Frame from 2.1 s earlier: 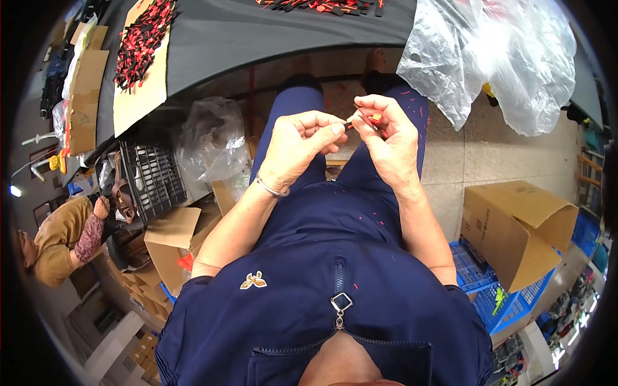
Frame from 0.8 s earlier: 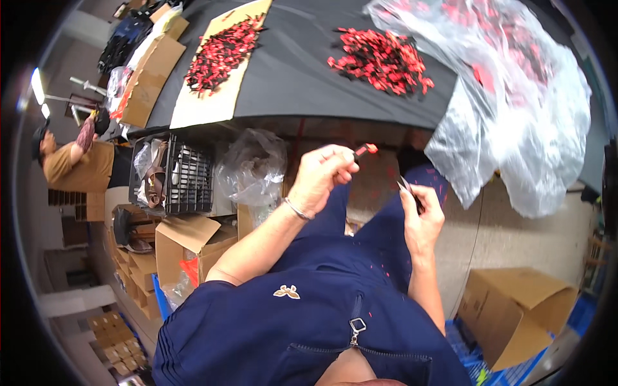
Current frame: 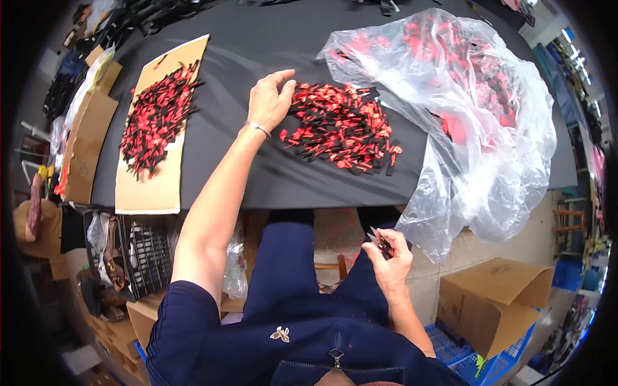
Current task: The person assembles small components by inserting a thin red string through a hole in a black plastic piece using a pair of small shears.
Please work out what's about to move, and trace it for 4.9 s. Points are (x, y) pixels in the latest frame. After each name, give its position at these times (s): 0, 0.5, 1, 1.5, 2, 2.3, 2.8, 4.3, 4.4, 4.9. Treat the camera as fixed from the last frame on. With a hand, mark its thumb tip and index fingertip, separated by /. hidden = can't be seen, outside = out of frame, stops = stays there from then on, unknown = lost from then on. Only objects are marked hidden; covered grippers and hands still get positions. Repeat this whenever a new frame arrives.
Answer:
small black thread snips: (380, 243) (383, 240) (416, 194) (379, 152) (394, 139) (372, 144) (410, 156) (379, 241) (380, 240) (371, 243)
pile of red and black zipper pulls: (340, 126) (347, 131) (346, 141) (331, 147) (319, 149) stops
left hand: (291, 81)/(290, 70) (322, 106)/(321, 95) (375, 98)/(375, 92) (349, 116)/(355, 107) (319, 77)/(321, 68) (328, 101)/(331, 98) (275, 123)/(274, 112) unknown
right hand: (366, 245)/(378, 234) (367, 241)/(381, 230) (403, 189)/(415, 177) (381, 163)/(387, 141) (392, 143)/(399, 128) (378, 151)/(374, 131) (404, 155)/(404, 136) (373, 244)/(388, 235) (374, 244)/(388, 234) (365, 249)/(375, 237)

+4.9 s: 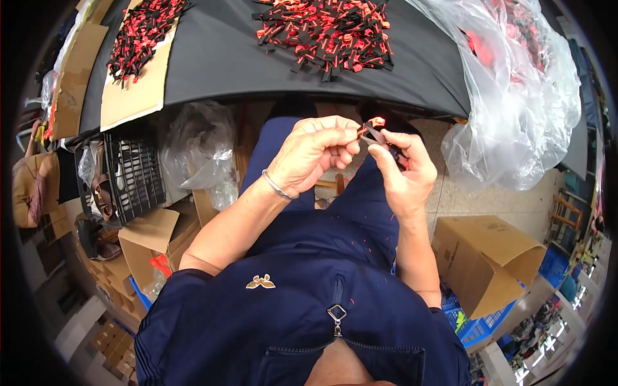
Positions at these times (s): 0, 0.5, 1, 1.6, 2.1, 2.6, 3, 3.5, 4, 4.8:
small black thread snips: (382, 143) (397, 149) (392, 160) (392, 158) (406, 146) (401, 151) (395, 144) (389, 160) (386, 143) (393, 159)
red and black zipper pull: (370, 125) (381, 133) (382, 150) (375, 151) (381, 156) (378, 158) (375, 145) (375, 143) (378, 157) (372, 142)
left hand: (351, 130)/(359, 132) (366, 139)/(367, 143) (368, 146)/(371, 153) (363, 146)/(366, 152) (370, 154)/(373, 158) (351, 147)/(367, 167) (355, 148)/(361, 150) (360, 147)/(365, 147) (366, 162)/(369, 155) (354, 155)/(357, 152)
right hand: (374, 149)/(387, 136) (384, 153)/(400, 139) (384, 165)/(393, 153) (389, 162)/(398, 155) (391, 146)/(390, 146) (382, 147)/(388, 147) (382, 147)/(399, 130) (378, 162)/(392, 157) (386, 149)/(390, 139) (382, 163)/(395, 153)

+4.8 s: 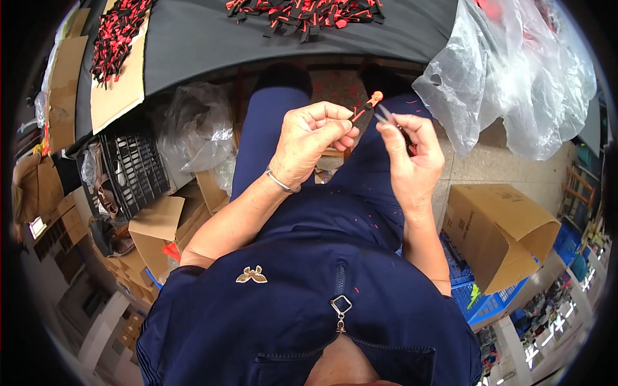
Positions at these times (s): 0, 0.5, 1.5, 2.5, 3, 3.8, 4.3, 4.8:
small black thread snips: (393, 124) (379, 131) (413, 113) (386, 105) (397, 103) (403, 107) (387, 83) (383, 107)
red and black zipper pull: (368, 105) (369, 111) (281, 38) hidden hidden hidden hidden hidden
red and black zipper pull: hidden hidden hidden hidden hidden hidden (339, 44) (370, 90)
left hand: (348, 122)/(352, 118) (352, 124)/(355, 122) (259, 58)/(265, 53) unknown
right hand: (380, 129)/(395, 117) (371, 135)/(388, 129) (398, 101)/(401, 97) (373, 99)/(377, 100) (383, 96)/(386, 96) (390, 98)/(393, 99) (365, 88)/(393, 65) (370, 110)/(393, 100)

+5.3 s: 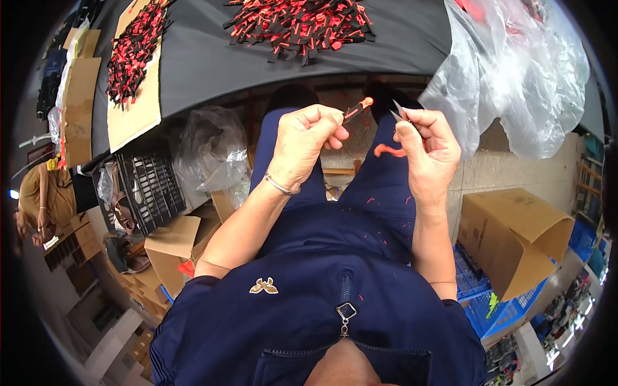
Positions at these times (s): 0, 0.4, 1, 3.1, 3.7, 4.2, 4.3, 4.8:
small black thread snips: (406, 119) (380, 132) (402, 135) (384, 145) (380, 144) (381, 145) (380, 145) (388, 143)
red and black zipper pull: (358, 108) (367, 113) (368, 118) (366, 131) stops
left hand: (338, 115)/(344, 121) (348, 118)/(353, 123) (351, 126)/(354, 125) (350, 141)/(347, 121) (348, 140)/(349, 120) (352, 139)/(350, 119) (352, 139)/(351, 119) (346, 141)/(347, 122)
right hand: (397, 131)/(401, 118) (372, 134)/(386, 127) (378, 134)/(390, 114) (374, 152)/(386, 144) (376, 149)/(387, 143) (376, 153)/(387, 140) (376, 151)/(387, 140) (379, 147)/(390, 139)

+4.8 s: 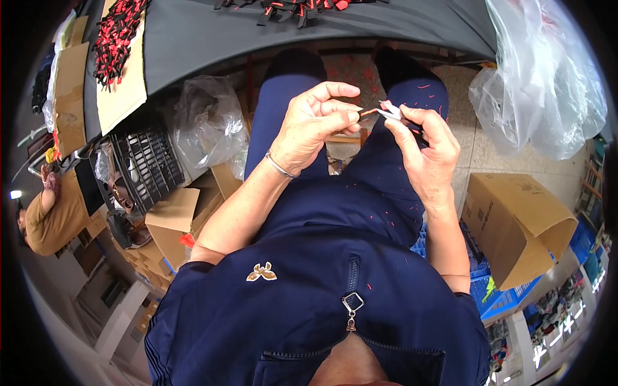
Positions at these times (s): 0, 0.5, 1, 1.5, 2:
small black thread snips: (401, 120) (398, 130) (422, 114) (411, 98) (412, 103)
red and black zipper pull: (375, 110) (379, 117) (310, 49) hidden hidden
left hand: (352, 115)/(355, 92) (361, 121)/(362, 97) (281, 60)/(284, 44) (182, 3)/outside outside
right hand: (390, 124)/(404, 116) (389, 135)/(404, 126) (410, 115)/(418, 107) (399, 99)/(407, 90) (401, 103)/(408, 94)

